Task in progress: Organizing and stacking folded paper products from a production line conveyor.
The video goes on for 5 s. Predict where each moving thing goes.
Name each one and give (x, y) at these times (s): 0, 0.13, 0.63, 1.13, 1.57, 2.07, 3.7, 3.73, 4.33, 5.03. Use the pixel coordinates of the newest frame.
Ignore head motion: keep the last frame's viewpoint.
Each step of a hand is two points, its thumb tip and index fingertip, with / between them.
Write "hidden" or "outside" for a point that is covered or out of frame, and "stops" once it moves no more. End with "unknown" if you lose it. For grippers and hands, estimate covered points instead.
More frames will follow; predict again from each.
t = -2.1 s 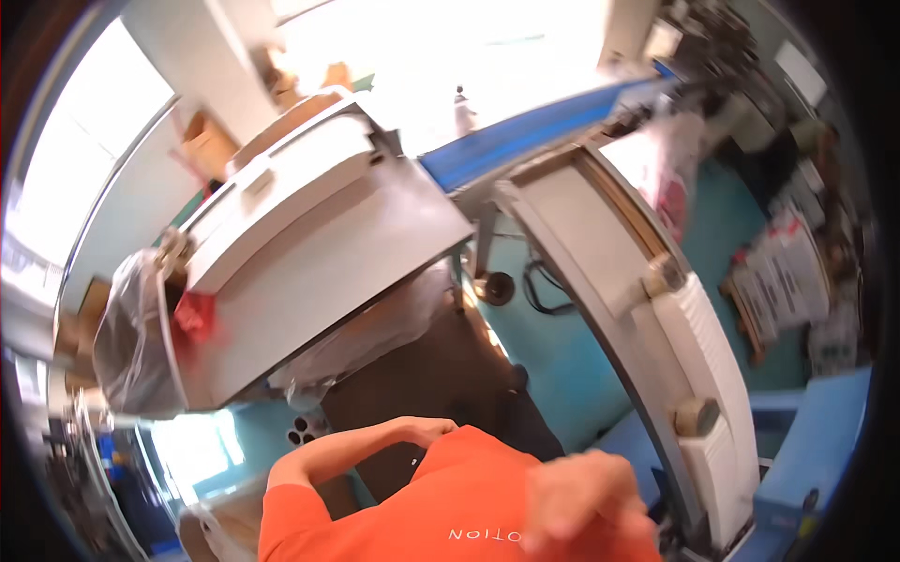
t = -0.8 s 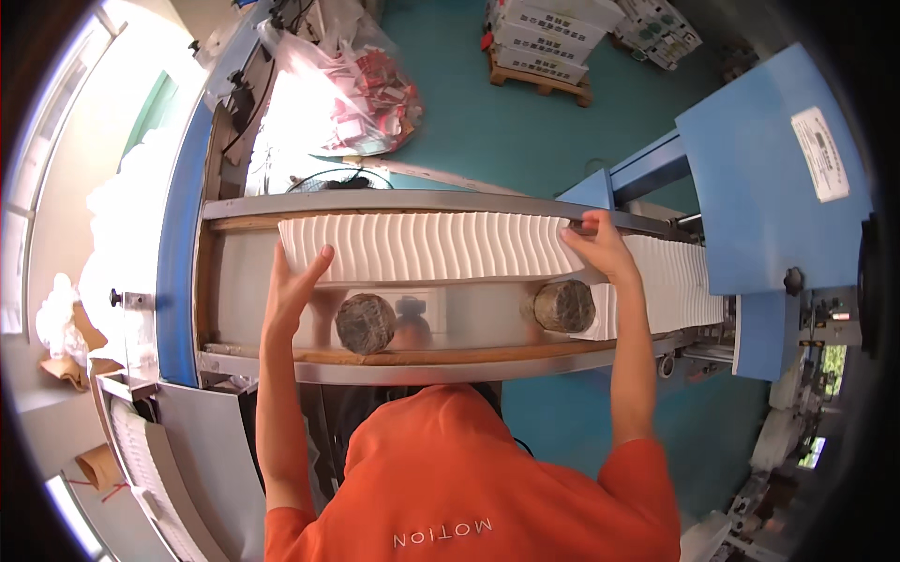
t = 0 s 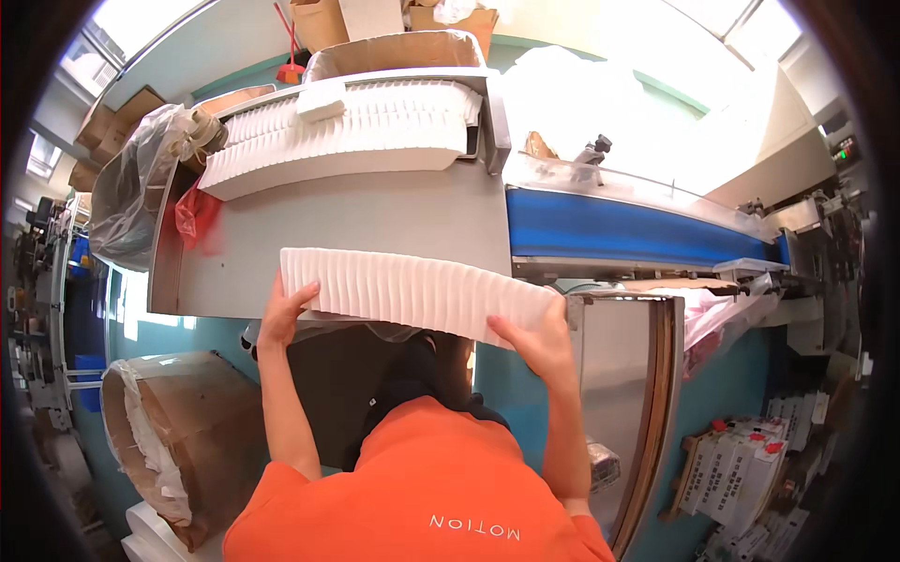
long row of folded white napkins: (415, 291) (336, 260) (324, 221) (378, 207) (378, 196) (377, 183) (392, 187) (391, 186) (392, 175) (404, 230)
small stack of white napkins: hidden hidden (513, 217) (587, 209) (587, 209) (587, 209) hidden hidden hidden hidden
small stack of white napkins: hidden hidden hidden (513, 225) (569, 211) (569, 211) hidden hidden hidden hidden
small stack of white napkins: hidden hidden hidden hidden (501, 256) (557, 212) hidden hidden hidden hidden
left hand: (318, 285)/(300, 260) (271, 286)/(253, 273) (245, 251)/(220, 253) (258, 244)/(229, 245) unknown
right hand: (498, 317)/(545, 289) (448, 263)/(475, 250) (503, 227)/(500, 233) (508, 235)/(500, 240) (498, 249)/(493, 248) (504, 241)/(501, 244) (478, 229)/(486, 233) (479, 229)/(482, 235) (502, 230)/(504, 230) (508, 225)/(501, 235)

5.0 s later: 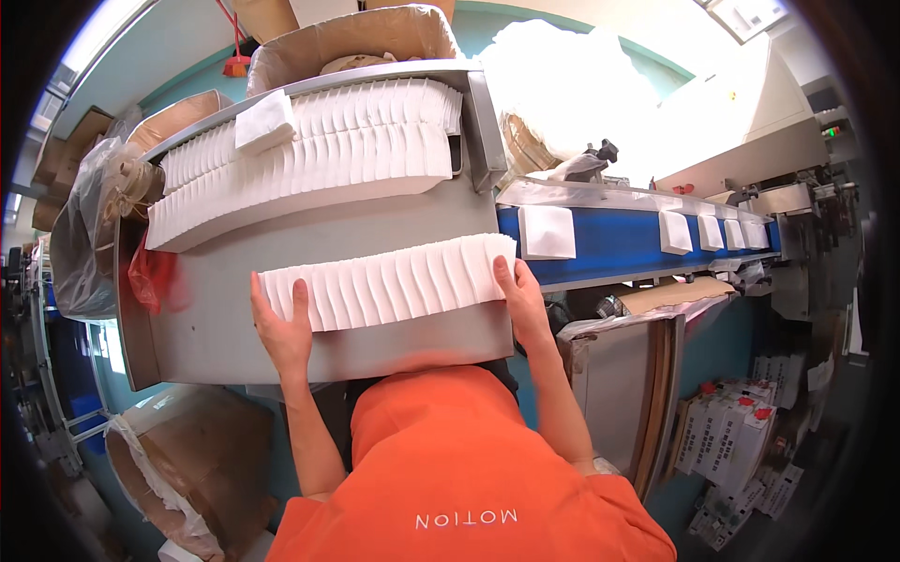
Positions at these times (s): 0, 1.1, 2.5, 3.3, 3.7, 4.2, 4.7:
long row of folded white napkins: (387, 284) (387, 282) (382, 281) (395, 284) (397, 282) (400, 278) (411, 274)
right hand: (503, 259)/(494, 262) (517, 259)/(503, 258) (503, 266)/(495, 264) (480, 273)/(469, 274) (463, 269)/(464, 267) (459, 272)/(463, 266) (468, 265)/(470, 262)

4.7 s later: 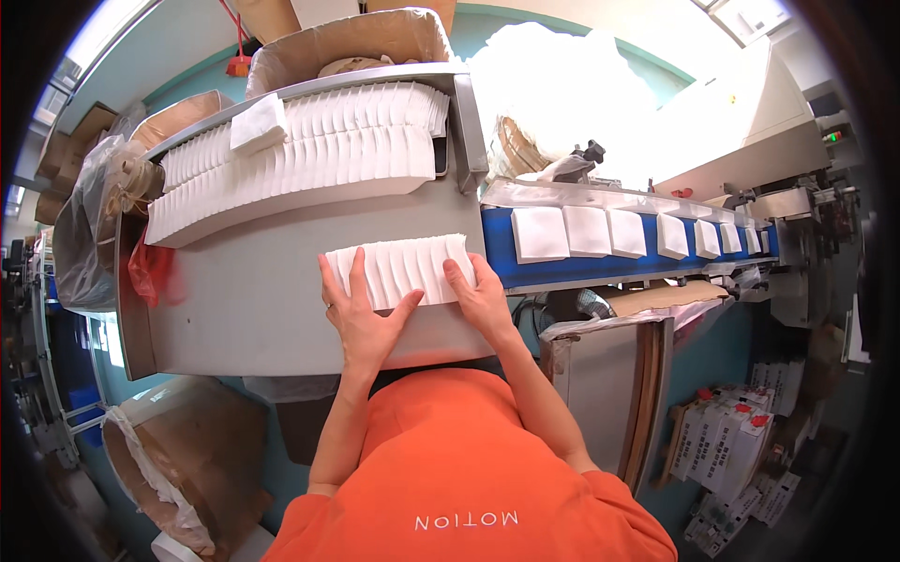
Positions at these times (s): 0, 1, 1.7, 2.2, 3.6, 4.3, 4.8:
long row of folded white napkins: (398, 271) (408, 267) (395, 262) (402, 264) (437, 266) (442, 262) (449, 263)
left hand: (413, 293)/(358, 253) (441, 294)/(393, 245) (431, 287)/(382, 240) (435, 284)/(402, 247) (455, 296)/(429, 249) (452, 285)/(411, 248) (457, 284)/(429, 247)
right hand: (454, 264)/(458, 262) (451, 264)/(450, 268) (475, 275)/(468, 279) (486, 270)/(477, 273) (462, 273)/(460, 270) (496, 257)/(487, 261) (503, 255)/(491, 260)

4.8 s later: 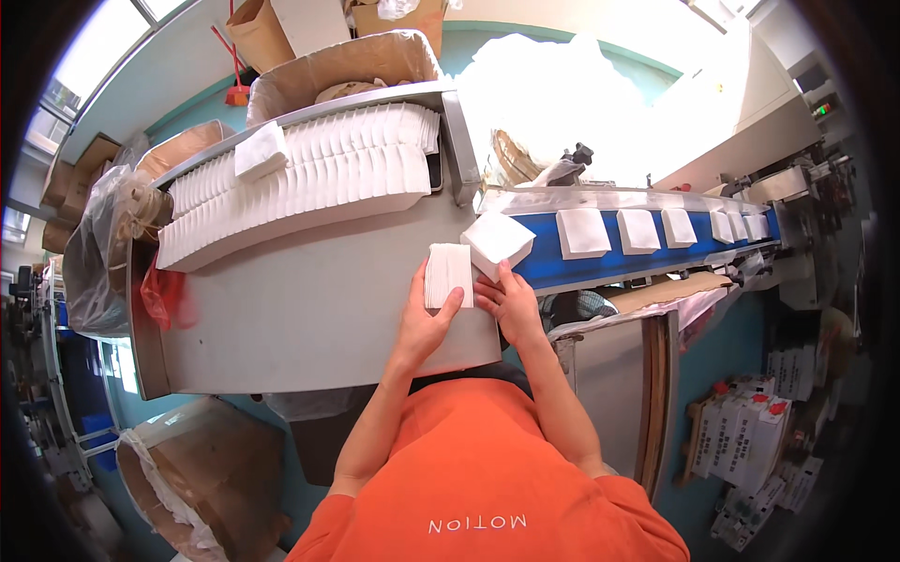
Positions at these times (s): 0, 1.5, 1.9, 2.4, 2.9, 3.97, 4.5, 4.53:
long row of folded white napkins: (292, 197) hidden hidden (259, 213) (275, 256) (334, 313) (341, 313) (347, 311)
left hand: (458, 294)/(428, 260) (415, 282)/(439, 264) (487, 276)/(504, 240) (173, 244)/(154, 254) (220, 279)/(188, 274) (186, 301)/(184, 305) (201, 308)/(188, 304) (203, 305)/(190, 301)
right hand: (500, 263)/(490, 269) (506, 259)/(501, 258) (486, 265)/(489, 253) (399, 176)/(427, 173) (393, 247)/(425, 208) (473, 299)/(469, 298) (485, 288)/(477, 286) (493, 288)/(486, 284)

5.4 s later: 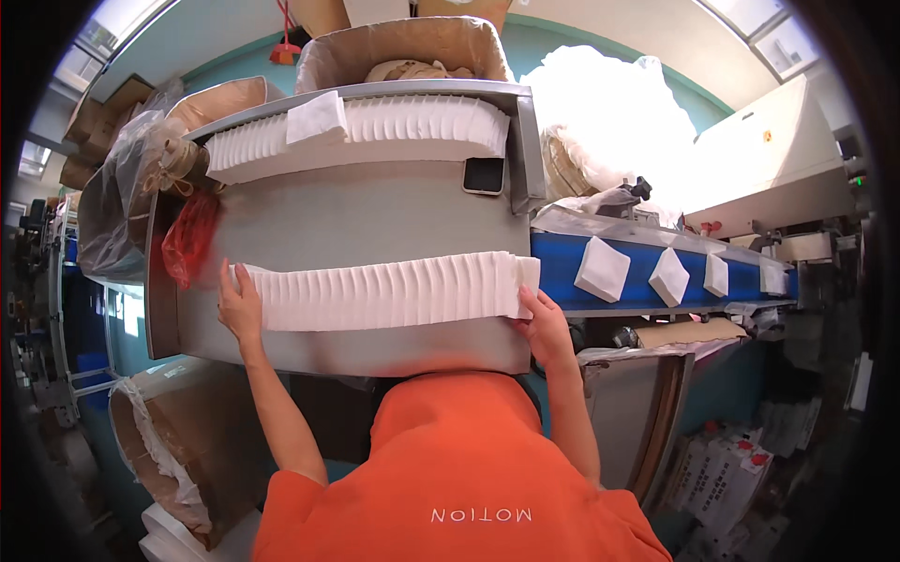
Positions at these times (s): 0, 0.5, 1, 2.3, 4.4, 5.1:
long row of folded white napkins: (380, 295) (391, 292) (398, 293) (390, 291) (406, 290) (402, 289)
left hand: (241, 266)/(227, 258) (247, 260)/(232, 251) (243, 262)/(229, 254) (261, 257)/(244, 248) (287, 258)/(267, 245) (295, 257)/(273, 244)
right hand: (525, 291)/(515, 295) (509, 281)/(502, 281) (518, 287)/(509, 286) (529, 303)/(514, 299) (512, 280)/(515, 279) (496, 281)/(506, 275)

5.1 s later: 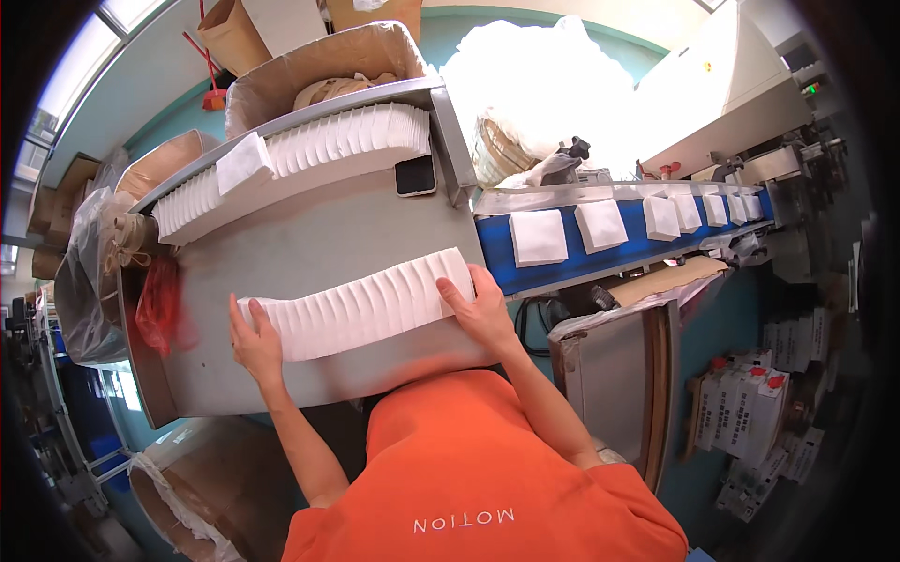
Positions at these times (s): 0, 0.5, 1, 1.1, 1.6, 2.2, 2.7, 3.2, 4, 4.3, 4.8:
long row of folded white napkins: (359, 309) (366, 309) (355, 309) (366, 308) (366, 308) (374, 304) (363, 306) (365, 309) (383, 293) (372, 295) (381, 289)
left hand: (253, 304)/(231, 296) (258, 302)/(234, 294) (265, 306)/(236, 298) (271, 302)/(241, 293) (276, 301)/(245, 291) (289, 298)/(258, 283) (265, 302)/(255, 299) (284, 308)/(255, 300) (328, 306)/(280, 279) (321, 306)/(275, 282) (331, 302)/(286, 276)
right hand: (446, 279)/(458, 269) (516, 269)/(505, 269) (467, 290)/(464, 293) (502, 273)/(492, 274) (477, 287)/(471, 287) (448, 271)/(469, 264) (455, 282)/(457, 273) (511, 265)/(499, 269) (451, 275)/(463, 273) (477, 281)/(470, 287) (462, 272)/(452, 277)

